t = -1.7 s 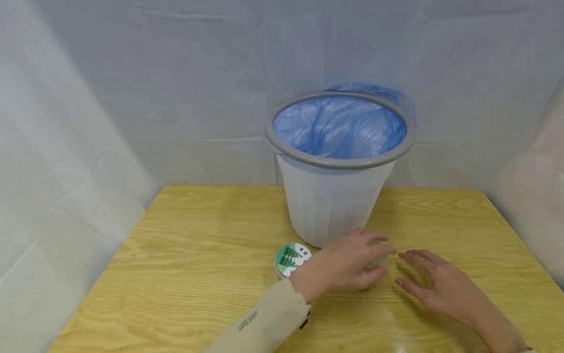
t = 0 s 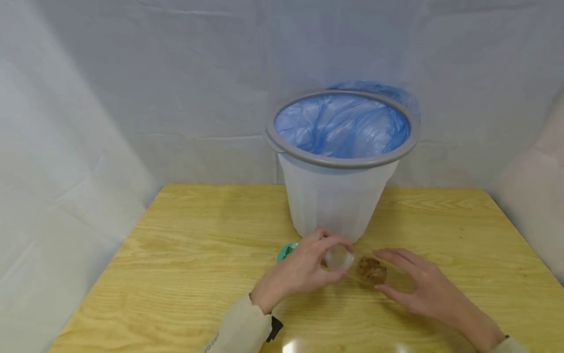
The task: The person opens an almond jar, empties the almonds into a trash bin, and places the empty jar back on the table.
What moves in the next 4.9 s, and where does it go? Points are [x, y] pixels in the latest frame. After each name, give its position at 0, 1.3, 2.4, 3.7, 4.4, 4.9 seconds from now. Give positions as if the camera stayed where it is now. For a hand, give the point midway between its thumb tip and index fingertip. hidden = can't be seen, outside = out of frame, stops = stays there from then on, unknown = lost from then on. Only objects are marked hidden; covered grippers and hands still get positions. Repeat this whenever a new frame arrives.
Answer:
clear almond jar: [364, 268] [378, 278] [376, 272] [376, 277] stops
translucent plastic jar lid: [338, 258] [347, 268] [346, 260] [347, 268] stops
left hand: [341, 260] [343, 269] [342, 256] [341, 268] stops

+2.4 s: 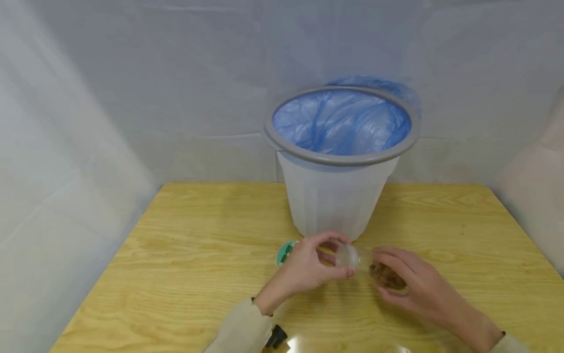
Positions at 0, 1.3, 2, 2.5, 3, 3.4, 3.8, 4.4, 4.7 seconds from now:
translucent plastic jar lid: [346, 258] [348, 266] stops
left hand: [343, 255] [341, 267] [341, 271] [343, 270] [346, 266] [347, 266] [347, 271] [348, 268] [348, 265]

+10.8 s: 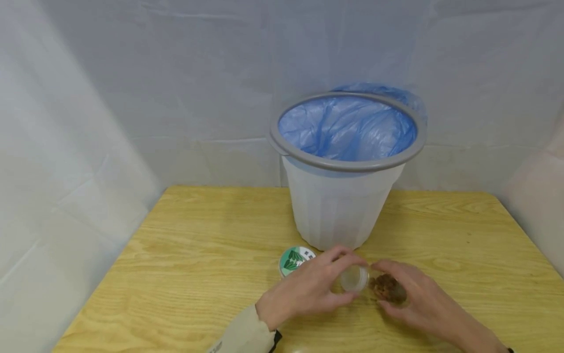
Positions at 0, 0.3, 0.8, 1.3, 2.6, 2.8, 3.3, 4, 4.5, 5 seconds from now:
clear almond jar: [382, 285] [382, 284] [382, 284] [384, 282] [400, 267] [408, 263] [422, 256] [436, 247] [447, 238] [460, 234]
translucent plastic jar lid: [354, 277] [354, 277] [354, 276] [356, 272] [355, 271] [359, 278] [372, 291] [369, 291] [364, 287] [364, 287]
left hand: [354, 277] [354, 274] [353, 271] [354, 267] [353, 266] [356, 274] [367, 288] [356, 290] [351, 269] [288, 225]
right hand: [365, 279] [365, 279] [365, 278] [367, 277] [391, 264] [398, 260] [410, 254] [428, 245] [439, 238] [453, 234]

